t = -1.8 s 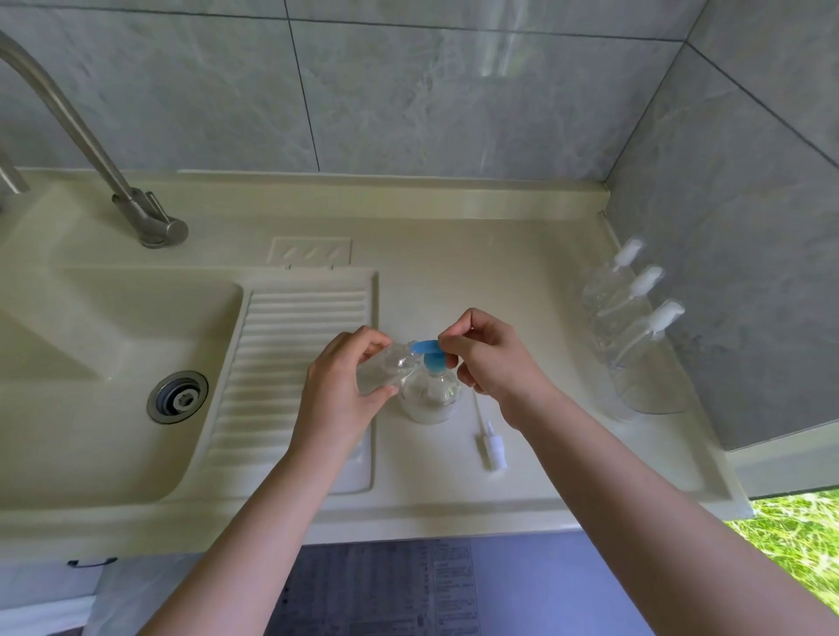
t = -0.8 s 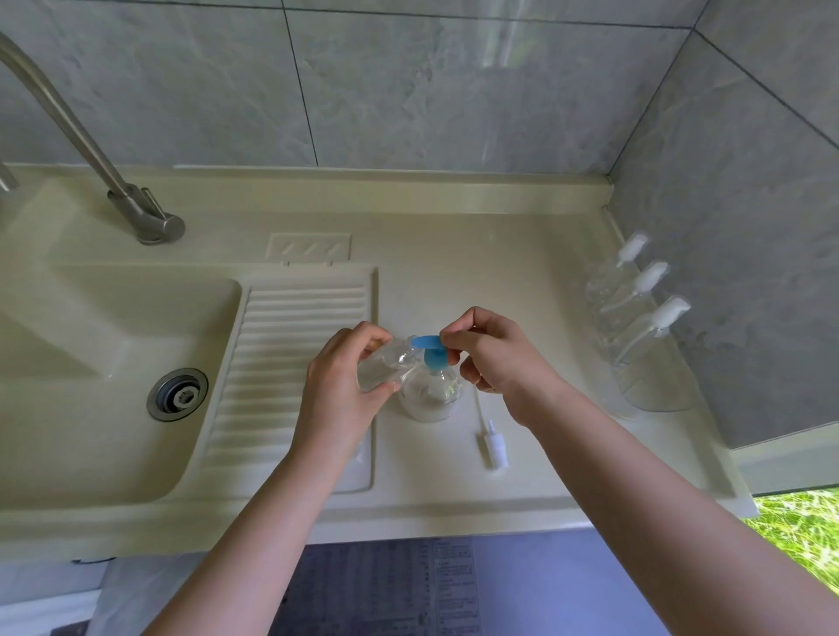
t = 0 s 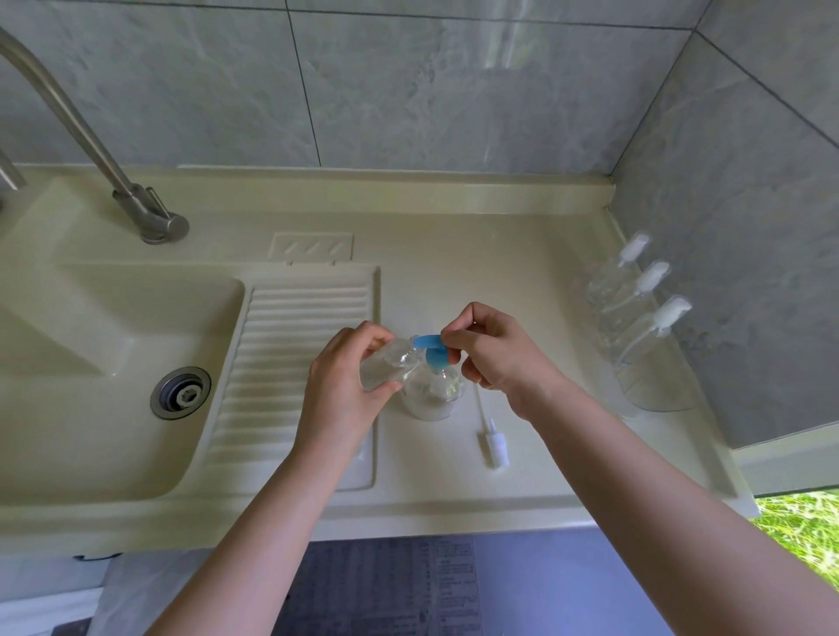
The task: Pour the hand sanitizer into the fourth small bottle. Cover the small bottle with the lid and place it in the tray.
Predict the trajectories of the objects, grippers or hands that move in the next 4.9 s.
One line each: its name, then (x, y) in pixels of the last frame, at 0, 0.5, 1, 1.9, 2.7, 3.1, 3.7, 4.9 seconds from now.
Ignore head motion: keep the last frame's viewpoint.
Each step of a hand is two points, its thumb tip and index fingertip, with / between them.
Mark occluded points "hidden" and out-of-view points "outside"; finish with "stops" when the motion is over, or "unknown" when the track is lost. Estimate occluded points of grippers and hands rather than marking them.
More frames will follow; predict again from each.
small clear plastic bottle: (388, 363) (389, 364) (388, 365) (390, 365) (392, 395) (400, 425) (411, 426) (416, 435)
white pump lid with tube: (496, 442) (496, 442) (496, 442) (496, 442) (496, 442) (499, 435) (565, 345) (480, 386)
left hand: (400, 387)/(393, 348) (398, 390)/(393, 350) (398, 391)/(392, 351) (406, 390)/(395, 349) (413, 407)/(387, 369) (424, 440)/(388, 394) (437, 442)/(405, 399) (455, 457)/(425, 404)
right hand: (451, 339)/(451, 337) (451, 341)/(452, 341) (451, 341)/(452, 341) (453, 339)/(454, 340) (512, 378)/(514, 366) (486, 448)/(514, 423) (547, 337)/(559, 326) (462, 387)/(451, 340)

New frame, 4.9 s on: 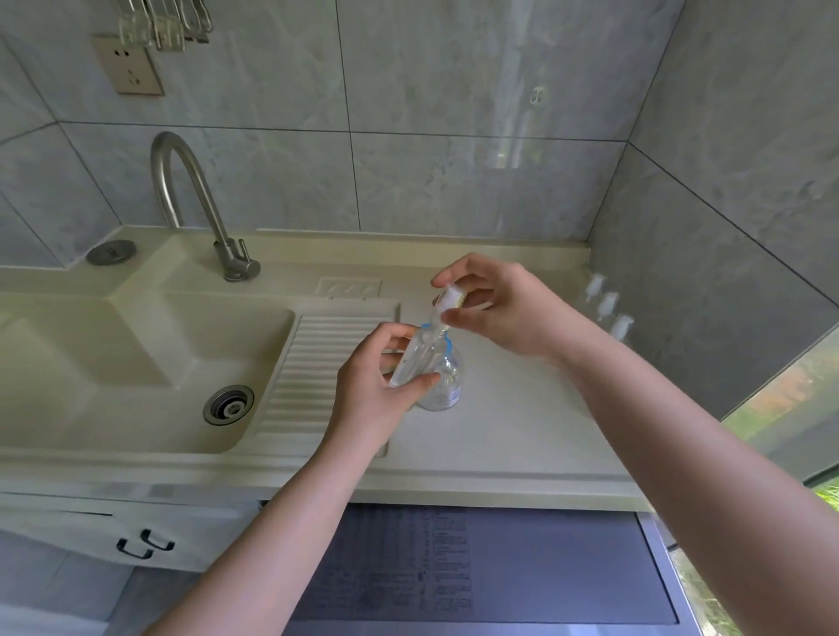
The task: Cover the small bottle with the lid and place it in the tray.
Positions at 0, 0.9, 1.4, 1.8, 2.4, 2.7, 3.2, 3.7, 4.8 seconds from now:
small clear plastic bottle: (416, 358) (434, 360) (447, 351) (473, 352) (508, 349) (548, 359) (611, 347) (644, 342) (617, 381)
white pump lid with tube: (448, 303) (465, 312) (484, 304) (512, 287) (534, 278) (583, 297) (639, 303) (663, 312) (629, 362)
left hand: (440, 376)/(422, 338) (456, 375)/(444, 331) (472, 362)/(459, 317) (499, 363)/(483, 319) (533, 355)/(515, 319) (570, 372)/(556, 319) (641, 360)/(605, 326) (624, 347)/(617, 318) (578, 378)/(584, 363)
right hand: (443, 319)/(436, 288) (461, 312)/(442, 272) (458, 225)/(510, 293) (465, 276)/(509, 246) (531, 302)/(537, 248) (551, 311)/(579, 315) (617, 342)/(622, 328) (644, 336)/(656, 329) (615, 382)/(634, 374)

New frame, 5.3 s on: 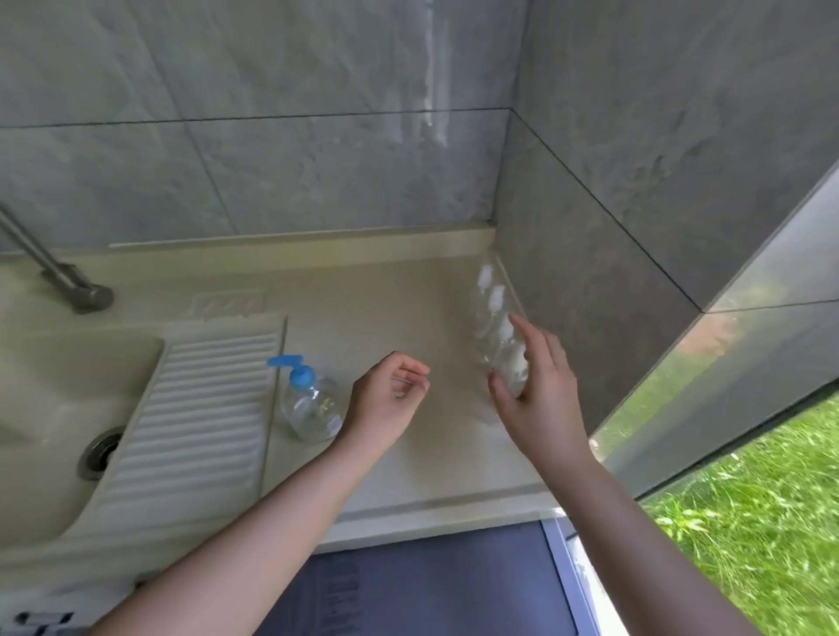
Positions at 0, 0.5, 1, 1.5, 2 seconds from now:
round sanitizer bottle with blue pump: (312, 407) (312, 407) (311, 406) (232, 363) (155, 295)
left hand: (421, 383)/(427, 377) (277, 431)/(272, 420) (290, 433)/(290, 400) (217, 403)/(206, 346) (142, 323)/(126, 286)
right hand: (494, 375)/(513, 319) (329, 432)/(341, 364) (290, 438)/(330, 372) (199, 383)/(256, 341) (119, 304)/(175, 276)

